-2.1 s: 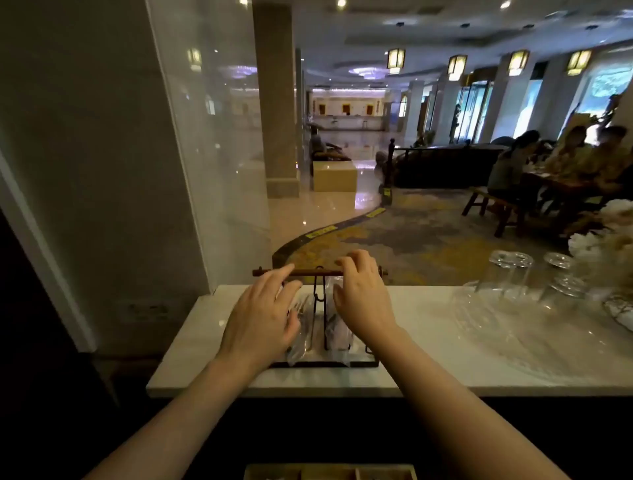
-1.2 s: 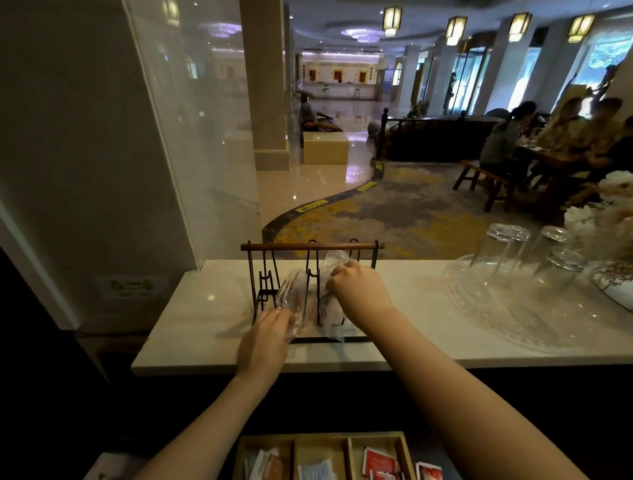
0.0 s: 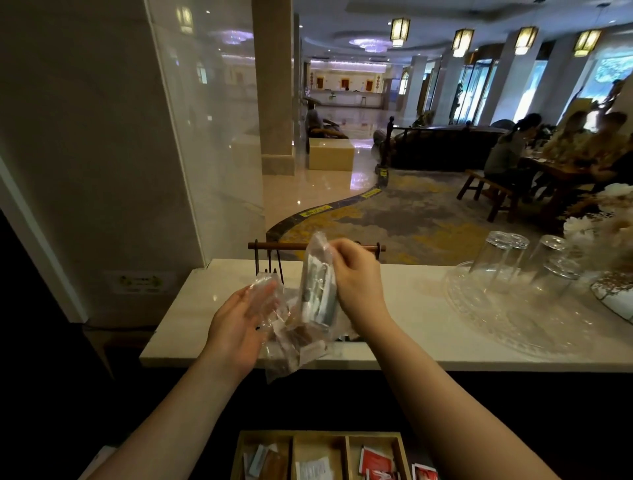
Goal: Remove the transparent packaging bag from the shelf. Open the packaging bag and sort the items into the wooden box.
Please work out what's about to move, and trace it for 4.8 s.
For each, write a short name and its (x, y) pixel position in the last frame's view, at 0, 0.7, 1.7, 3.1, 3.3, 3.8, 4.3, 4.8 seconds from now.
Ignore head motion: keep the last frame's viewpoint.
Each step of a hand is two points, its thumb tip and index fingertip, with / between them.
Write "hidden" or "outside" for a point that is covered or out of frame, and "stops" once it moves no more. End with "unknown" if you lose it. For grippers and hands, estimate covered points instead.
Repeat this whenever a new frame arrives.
clear plastic bag of red packets: hidden (330, 292) (326, 306) outside outside outside outside outside
clear plastic bag of green-grey packets: (318, 287) (279, 336) (280, 352) outside outside stops
clear plastic bag of brown packets: (285, 336) (265, 385) (263, 397) outside outside outside outside outside
left hand: (251, 288)/(268, 284) (269, 312)/(268, 312) (255, 319)/(265, 331) outside outside outside outside outside
right hand: (324, 246)/(316, 255) (334, 280)/(333, 281) (351, 284)/(350, 270) outside outside outside outside outside

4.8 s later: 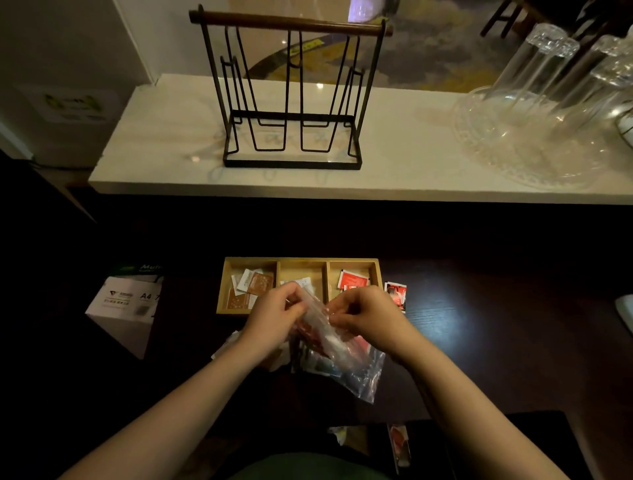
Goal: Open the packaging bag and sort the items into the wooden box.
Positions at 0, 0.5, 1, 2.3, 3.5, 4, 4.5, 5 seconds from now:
clear plastic bag of red packets: (324, 332) (315, 344) (313, 337) (311, 319) (288, 302) (278, 271) (298, 261) (318, 258)
left hand: (306, 301)/(309, 303) (301, 300)/(302, 312) (302, 297)/(304, 312) (299, 308)/(298, 303) (262, 289)/(292, 303) (230, 247)/(241, 271) (256, 224)/(256, 239) (287, 220)/(287, 234)
right hand: (332, 318)/(325, 317) (296, 316)/(299, 308) (302, 314)/(300, 314) (310, 303)/(318, 288) (275, 277)/(275, 278) (333, 250)/(333, 246) (354, 254)/(353, 251) (365, 260)/(363, 258)

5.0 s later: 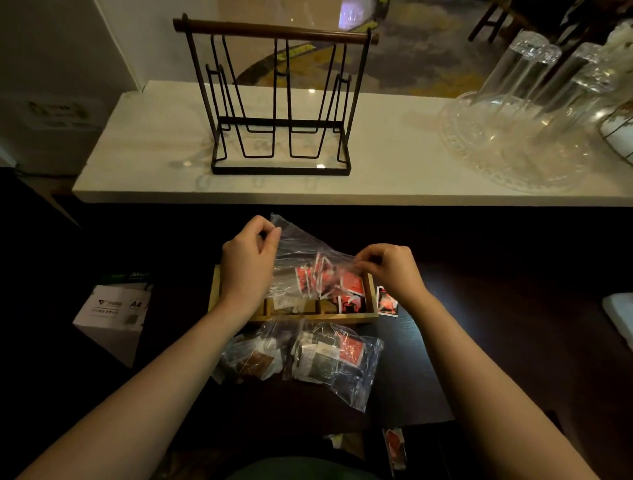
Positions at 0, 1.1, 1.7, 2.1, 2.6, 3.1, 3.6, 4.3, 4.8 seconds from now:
clear plastic bag of red packets: (309, 265) (325, 265) (327, 264) (329, 262) (341, 270) (401, 287) (395, 291) stops
clear plastic bag of green-grey packets: (336, 361) (336, 361) (336, 361) (336, 361) (336, 361) (336, 361) (328, 357) (312, 352) (297, 349)
left hand: (277, 228)/(276, 242) (299, 228)/(295, 242) (304, 227)/(301, 238) (296, 228)/(295, 239) (288, 237)/(292, 240) (294, 328)/(300, 326) (302, 362)/(306, 356) (322, 344)/(316, 331) (296, 330)/(297, 334)
right hand: (357, 266)/(355, 264) (369, 274)/(368, 272) (371, 275)/(370, 274) (371, 272)/(376, 275) (373, 275)/(372, 270) (412, 316)/(408, 324) (356, 355)/(357, 363) (307, 320)/(311, 322) (307, 335)/(311, 332)

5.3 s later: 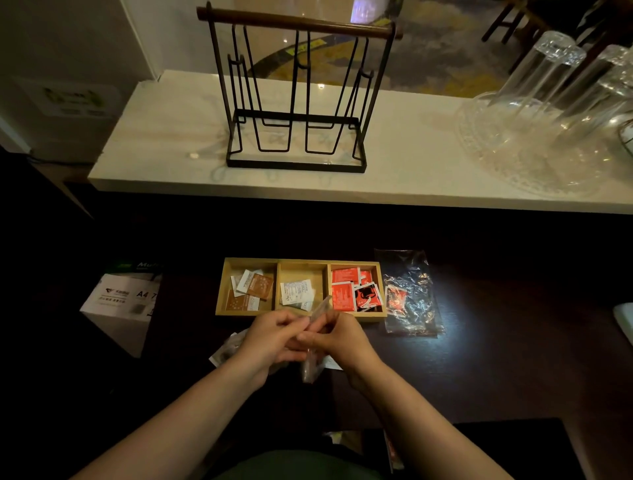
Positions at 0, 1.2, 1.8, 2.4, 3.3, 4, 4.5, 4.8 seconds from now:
clear plastic bag of green-grey packets: (315, 348) (315, 339) (312, 347) (300, 324) (246, 269) (264, 266) (276, 263) (276, 258)
left hand: (310, 317)/(312, 324) (298, 313)/(309, 328) (307, 293)/(300, 313) (275, 289)/(283, 301) (201, 253)/(199, 268) (233, 245)/(224, 253) (248, 244)/(233, 252) (242, 234)/(231, 243)
right hand: (296, 337)/(305, 337) (328, 323)/(318, 319) (301, 334)/(313, 286) (291, 292)/(305, 286) (307, 264)/(301, 244) (318, 270)/(314, 261) stops

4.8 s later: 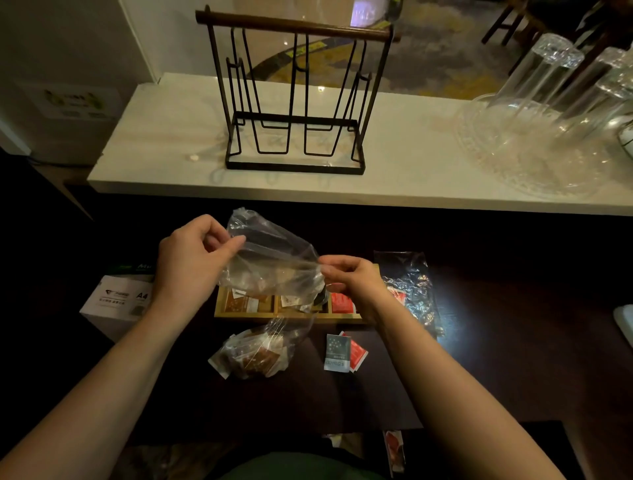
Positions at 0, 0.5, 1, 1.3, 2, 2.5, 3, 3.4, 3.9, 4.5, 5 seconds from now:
clear plastic bag of green-grey packets: (274, 259) (328, 262) (419, 286) (409, 291) stops
clear plastic bag of brown packets: (260, 351) (260, 351) (282, 346) (281, 348) (293, 327) (287, 329) (286, 345) (287, 347) (287, 351) (287, 348) (295, 347)
left hand: (241, 236)/(230, 245) (260, 253)/(263, 255) (284, 336)/(281, 304) (280, 323)/(281, 326) (284, 302)/(287, 317) (259, 292)/(266, 309) (270, 323)/(272, 319) (291, 319)/(279, 337) (279, 320)/(287, 335) (277, 316)/(278, 326) (283, 317)/(289, 329)
right hand: (322, 271)/(317, 262) (370, 276)/(363, 261) (419, 311)/(442, 295) (404, 329)/(416, 316) (309, 298)/(300, 286) (307, 295)/(307, 300) (288, 335)/(286, 334) (284, 333)/(277, 332) (281, 338)/(280, 334) (284, 337)/(280, 330) (291, 316)/(291, 320)

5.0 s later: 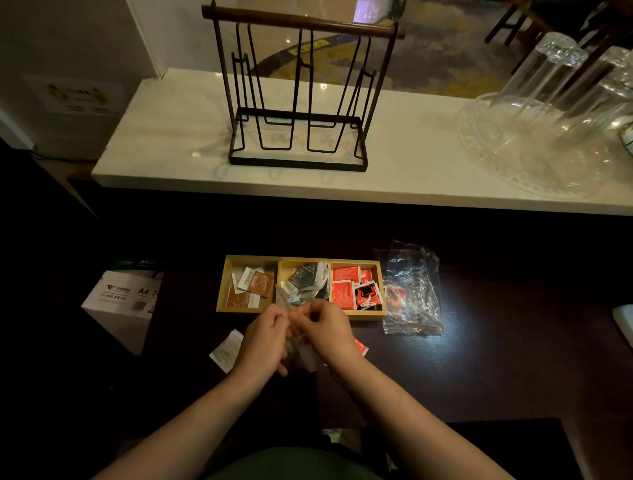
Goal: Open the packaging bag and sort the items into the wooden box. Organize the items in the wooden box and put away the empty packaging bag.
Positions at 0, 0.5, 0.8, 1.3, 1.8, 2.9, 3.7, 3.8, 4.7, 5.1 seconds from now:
clear plastic bag of brown packets: (297, 341) (294, 341) (295, 329) (285, 342) (270, 326) (186, 273) (202, 254) (207, 248) (378, 262) (408, 287)
left hand: (285, 312)/(290, 324) (284, 309)/(288, 324) (277, 316)/(274, 330) (276, 306)/(268, 320) (235, 295)/(242, 302) (120, 254)/(129, 270) (145, 217)/(145, 232) (145, 216)/(151, 227) (249, 278)/(249, 300) (251, 353)/(235, 326)
right hand: (293, 311)/(292, 315) (290, 316)/(286, 317) (330, 296)/(327, 299) (280, 323)/(278, 290) (254, 298)/(260, 293) (254, 267)/(251, 265) (267, 265)/(260, 259) (276, 254)/(272, 243) (412, 274)/(412, 279) (430, 308)/(443, 309)

